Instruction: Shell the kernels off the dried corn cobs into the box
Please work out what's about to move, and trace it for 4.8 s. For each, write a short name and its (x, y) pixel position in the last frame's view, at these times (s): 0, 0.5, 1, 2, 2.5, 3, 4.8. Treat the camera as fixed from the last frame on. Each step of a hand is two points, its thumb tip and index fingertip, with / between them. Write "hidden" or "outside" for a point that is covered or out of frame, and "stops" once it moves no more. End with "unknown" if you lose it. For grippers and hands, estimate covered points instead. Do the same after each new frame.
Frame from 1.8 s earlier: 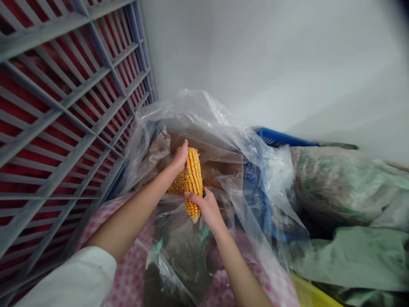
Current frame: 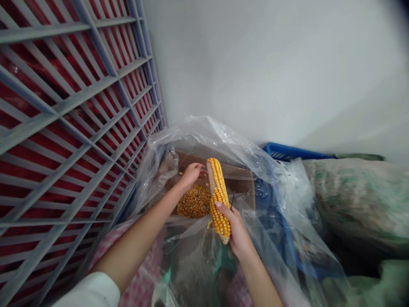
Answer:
dried yellow corn cob: (219, 199) (205, 204) (209, 207) (207, 202) (209, 201) (216, 198) (213, 198)
small green-handled screwdriver: (231, 207) (218, 215) (223, 216) (217, 215) (220, 216) (226, 211) (224, 211)
left hand: (202, 163)/(205, 167) (192, 159)/(205, 166) (194, 160)/(211, 166) (191, 161)/(212, 170) (195, 158)/(211, 168) (206, 178)/(205, 183) unknown
right hand: (216, 204)/(213, 202) (200, 213)/(200, 210) (206, 214)/(205, 212) (200, 214)/(206, 214) (202, 215)/(206, 213) (212, 206)/(210, 204) (208, 206)/(211, 207)

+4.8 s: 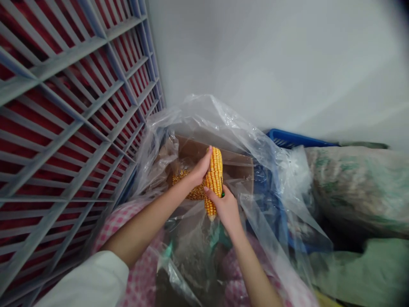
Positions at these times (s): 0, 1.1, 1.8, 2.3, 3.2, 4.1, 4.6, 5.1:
dried yellow corn cob: (213, 181) (208, 181) (209, 186) (215, 186) (219, 195) (216, 195) (219, 197) (222, 196)
small green-handled screwdriver: (223, 194) (217, 197) (218, 202) (225, 199) hidden hidden (232, 196) (235, 193)
right hand: (208, 189)/(211, 190) (198, 202)/(202, 192) (198, 205)/(204, 200) (201, 201)/(208, 198) (221, 209)/(205, 202) (221, 203)/(201, 201) (226, 203)/(210, 206) (229, 203)/(213, 206)

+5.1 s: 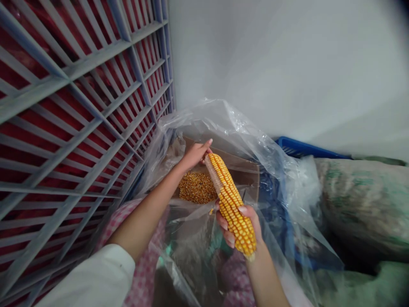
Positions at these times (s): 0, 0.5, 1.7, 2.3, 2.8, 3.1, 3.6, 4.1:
dried yellow corn cob: (229, 202) (231, 200) (213, 199) (221, 204) (228, 195) (221, 192) (218, 162) (269, 195)
small green-handled screwdriver: (243, 200) (247, 201) (224, 211) (237, 216) (244, 208) (236, 195) (245, 201) (317, 215)
left hand: (214, 140)/(210, 158) (210, 138)/(219, 154) (205, 151)/(211, 161) (217, 139)/(217, 167) (210, 148)/(227, 160) (210, 158)/(226, 172) (191, 133)/(211, 138) (229, 169)/(233, 183)
right hand: (237, 210)/(220, 212) (231, 207)/(221, 208) (206, 218)/(210, 213) (222, 225)/(222, 216) (223, 204)/(224, 204) (228, 190)/(219, 198) (225, 193)/(231, 183) (300, 192)/(299, 193)

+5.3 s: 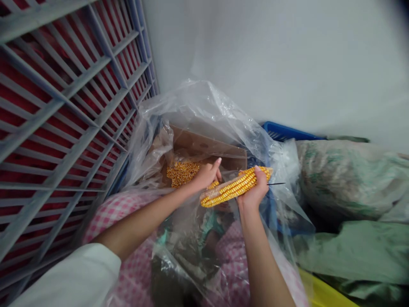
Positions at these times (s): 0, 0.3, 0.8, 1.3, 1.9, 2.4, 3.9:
dried yellow corn cob: (235, 188) (232, 184) (231, 190) (226, 186) (225, 184) (219, 191) (228, 177)
small green-handled screwdriver: (270, 184) (264, 181) (264, 181) (255, 179) (251, 180) (247, 182) (250, 180)
left hand: (219, 159)/(218, 179) (225, 158)/(225, 177) (228, 163)/(224, 186) (230, 165)/(224, 188) (224, 153)/(227, 174) (224, 157)/(223, 181) (228, 163)/(228, 185)
right hand: (256, 169)/(253, 171) (249, 164)/(251, 166) (248, 166)/(247, 169) (237, 164)/(240, 165) (235, 165)/(238, 167) (230, 168)/(234, 171) (236, 162)/(237, 167)

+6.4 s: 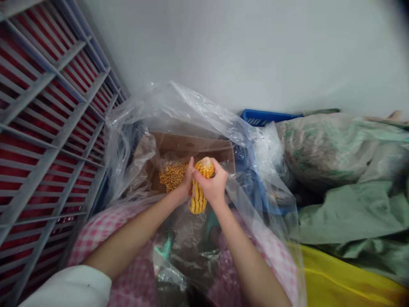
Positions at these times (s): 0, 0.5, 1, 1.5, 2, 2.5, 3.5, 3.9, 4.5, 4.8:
dried yellow corn cob: (201, 183) (227, 171) (215, 185) (234, 170) (228, 179) (234, 170) (223, 180) (217, 156) (160, 145) (160, 145)
small green-handled screwdriver: hidden (252, 166) (254, 166) (270, 168) (260, 167) (269, 169) (262, 161) (245, 173) (203, 177) (211, 184)
left hand: (193, 156)/(208, 167) (213, 164)/(217, 178) (212, 165)/(215, 188) (213, 164)/(213, 176) (213, 170)/(210, 190) (212, 161)/(215, 166) (223, 180)/(228, 184) (179, 142)/(189, 141) (147, 122)/(153, 122) (149, 120)/(156, 120)
right hand: (195, 167)/(203, 167) (233, 151)/(235, 155) (236, 154)/(235, 157) (254, 150)/(254, 153) (246, 153)/(246, 156) (255, 150)/(254, 154) (249, 148)/(243, 154) (256, 152)/(244, 159) (204, 177)/(200, 176) (202, 180)/(201, 183)

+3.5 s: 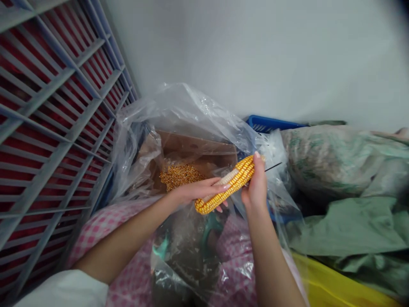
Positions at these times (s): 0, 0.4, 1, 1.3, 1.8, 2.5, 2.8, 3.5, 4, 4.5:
dried yellow corn cob: (228, 184) (223, 160) (169, 145) (170, 145) (171, 148) (177, 155) (178, 163) (184, 165) (177, 159) (174, 163)
small green-handled screwdriver: (268, 169) (251, 179) (208, 180) (216, 187) (218, 188) (204, 190) (200, 194) (209, 182) (209, 187) (197, 190)
left hand: (228, 184)/(232, 188) (186, 144)/(196, 143) (159, 121)/(164, 121) (162, 120)/(167, 120) (166, 121)/(172, 122) (179, 130)/(179, 138) (182, 137)/(180, 141) (178, 137)/(179, 144) (175, 129)/(176, 137) (173, 132)/(175, 141)
right hand: (256, 155)/(249, 160) (263, 159)/(250, 165) (210, 180)/(204, 178) (207, 183)/(205, 186) (207, 185)/(206, 191) (197, 187)/(196, 194) (195, 189)/(193, 198) (208, 178)/(205, 188) (199, 182)/(201, 194) (191, 187)/(194, 198)

